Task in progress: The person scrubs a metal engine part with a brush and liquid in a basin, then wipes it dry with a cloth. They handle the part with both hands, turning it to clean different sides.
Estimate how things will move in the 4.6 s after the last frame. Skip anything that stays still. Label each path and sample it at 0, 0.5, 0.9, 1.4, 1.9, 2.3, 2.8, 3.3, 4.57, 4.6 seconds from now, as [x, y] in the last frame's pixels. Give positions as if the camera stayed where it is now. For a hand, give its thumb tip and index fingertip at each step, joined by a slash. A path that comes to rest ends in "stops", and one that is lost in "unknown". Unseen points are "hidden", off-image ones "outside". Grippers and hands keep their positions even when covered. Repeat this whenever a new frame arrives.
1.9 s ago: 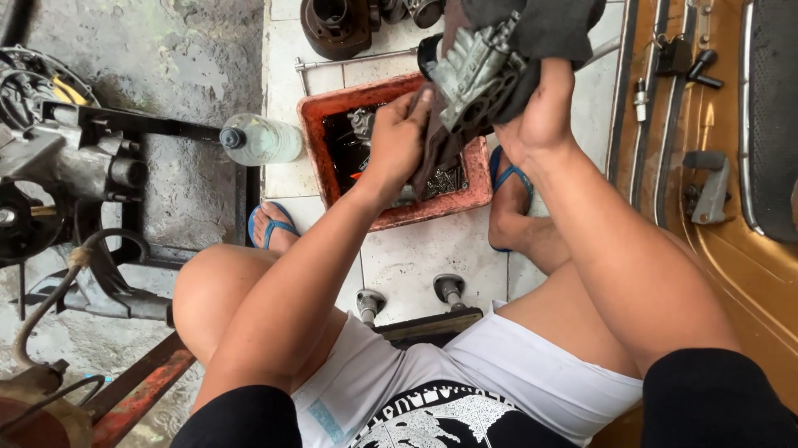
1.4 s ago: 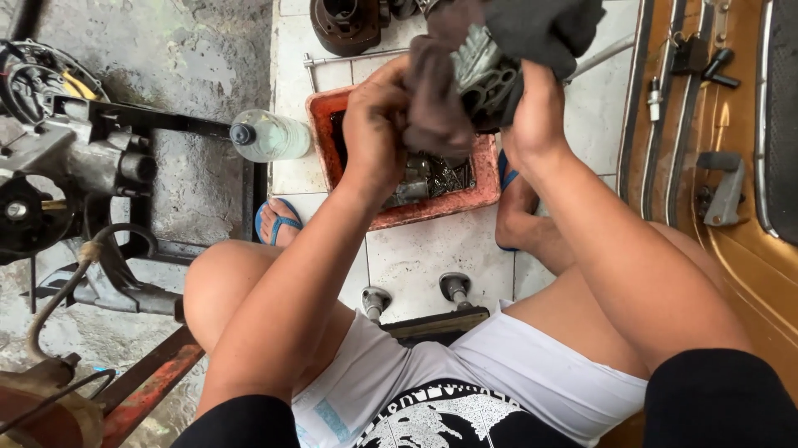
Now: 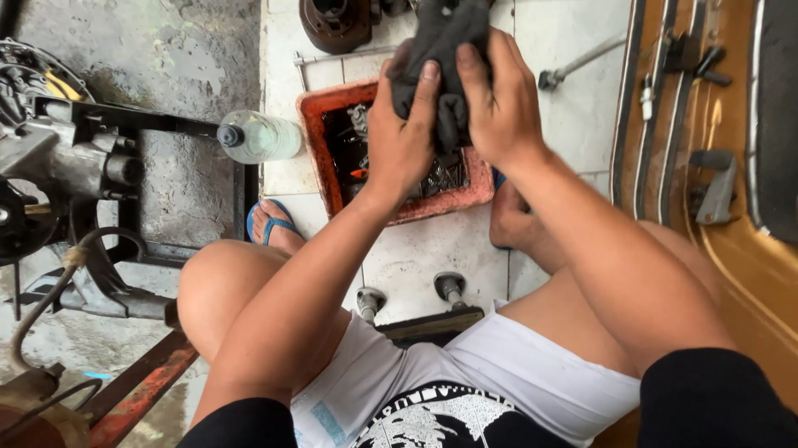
silver metal carburetor: hidden hidden hidden hidden hidden [463, 76] [454, 66] [446, 57] [358, 33] [353, 39]
dark gray-brown cloth: [443, 62] [468, 41] [441, 43] [475, 56] [463, 42] [462, 51] [463, 30] [454, 60] [433, 88] [434, 82]
left hand: [435, 71]/[417, 46] [474, 94]/[436, 32] [458, 97]/[424, 43] [459, 121]/[442, 125] [461, 116]/[443, 61] [415, 76]/[414, 99] [442, 79]/[390, 19] [344, 66]/[367, 77] [335, 46]/[338, 31] [320, 39]/[333, 27]
right hand: [467, 51]/[463, 34] [469, 40]/[469, 41] [435, 64]/[446, 41] [493, 40]/[447, 38] [496, 22]/[435, 30] [478, 26]/[449, 35] outside [512, 10]/[475, 4] outside outside

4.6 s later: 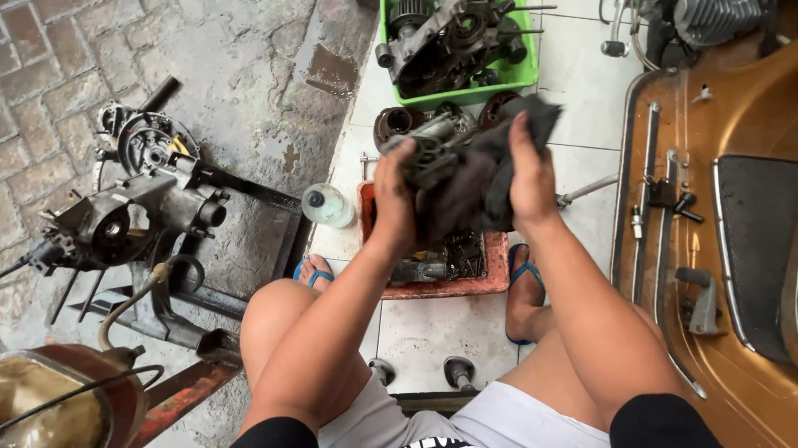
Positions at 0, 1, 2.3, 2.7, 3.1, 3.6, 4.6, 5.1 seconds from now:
silver metal carburetor: [430, 143] [437, 171] [407, 134] [424, 135] [425, 148] [427, 157] [437, 151] [426, 157]
dark gray-brown cloth: [480, 177] [456, 198] [428, 191] [428, 196] [438, 197] [459, 153] [485, 152] [488, 146]
left hand: [412, 140]/[416, 135] [431, 153]/[433, 171] [372, 119]/[390, 131] [403, 124]/[413, 148] [404, 134]/[409, 156] [460, 180]/[467, 182] [446, 172]/[427, 139] [423, 177]/[413, 141]
right hand: [511, 104]/[497, 123] [439, 206]/[451, 194] [435, 207]/[437, 191] [430, 214]/[424, 178] [441, 195]/[437, 171] [459, 147]/[459, 143] [513, 110]/[507, 106] [497, 170]/[485, 135]

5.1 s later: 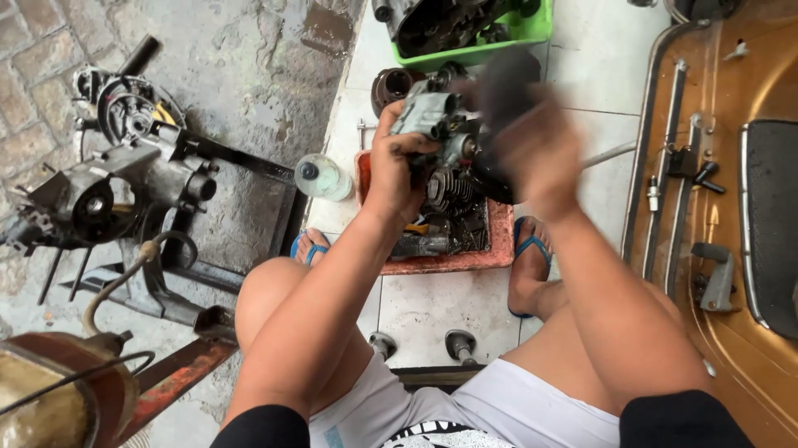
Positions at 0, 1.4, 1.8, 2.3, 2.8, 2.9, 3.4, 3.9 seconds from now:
dark gray-brown cloth: [505, 112] [449, 160] [433, 144] [414, 161] [423, 167] [423, 165] [416, 162] [427, 138]
left hand: [429, 146]/[418, 106] [410, 112]/[414, 113] [395, 114]/[406, 120] [404, 123]/[410, 132] [406, 126]/[409, 133] [404, 126]/[407, 134] [401, 128]/[409, 138] [394, 120]/[409, 123]
right hand: [516, 140]/[501, 99] [465, 151]/[457, 130] [437, 201]/[440, 154] [435, 170]/[437, 175] [441, 187]/[443, 184] [442, 189]/[439, 181] [436, 181]/[432, 179] [436, 179]/[448, 117]

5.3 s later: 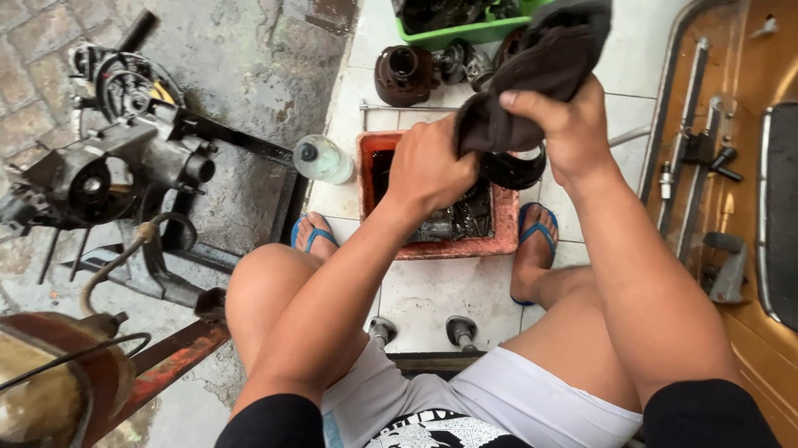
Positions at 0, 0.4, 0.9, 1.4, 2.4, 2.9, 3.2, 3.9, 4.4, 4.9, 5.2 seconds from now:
silver metal carburetor: hidden hidden hidden hidden hidden [477, 125] [479, 136] [493, 112] [479, 107] [474, 138] [439, 99]
dark gray-brown cloth: [530, 81] [491, 136] [498, 117] [489, 129] [502, 101] [495, 101] [491, 109] [552, 91] [535, 100] [510, 107] [560, 89]
left hand: [464, 152]/[468, 136] [469, 182]/[513, 90] [451, 159]/[468, 122] [459, 146]/[466, 123] [458, 128]/[467, 111] [496, 127]/[473, 92] [504, 143]/[482, 97] [503, 126]/[492, 111] [486, 116]/[491, 114] [489, 141]/[476, 122] [405, 80]/[448, 77]
right hand: [504, 96]/[515, 75] [496, 194]/[505, 129] [467, 162]/[511, 67] [467, 137]/[497, 71] [525, 122]/[517, 25] [516, 83]/[497, 88] [497, 104]/[507, 93] [611, 60]/[593, 35] [591, 61]/[576, 39] [519, 113]/[527, 77] [596, 66]/[606, 49]

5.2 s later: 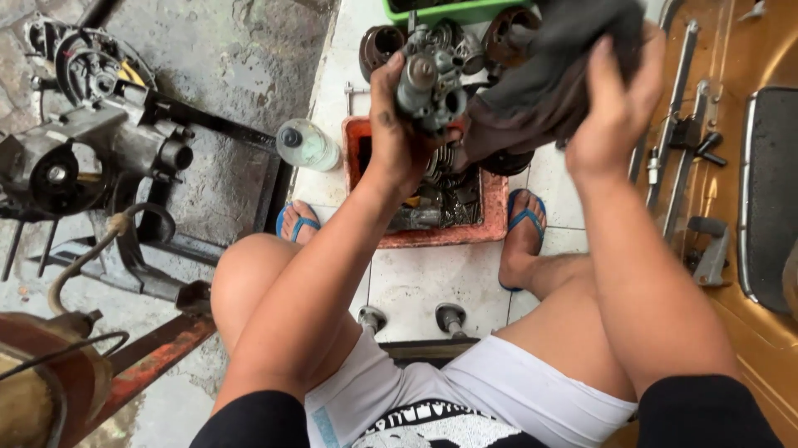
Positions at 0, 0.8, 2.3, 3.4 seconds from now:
silver metal carburetor: [430, 85] [407, 93] [490, 74] outside
dark gray-brown cloth: [555, 75] [444, 197] [404, 66] [404, 35]
left hand: [395, 64]/[439, 61] [389, 57]/[420, 75] [412, 102]/[392, 67] [423, 76]/[407, 49]
right hand: [592, 51]/[601, 33] [424, 191]/[436, 166] [478, 82]/[488, 71] outside/[422, 5]

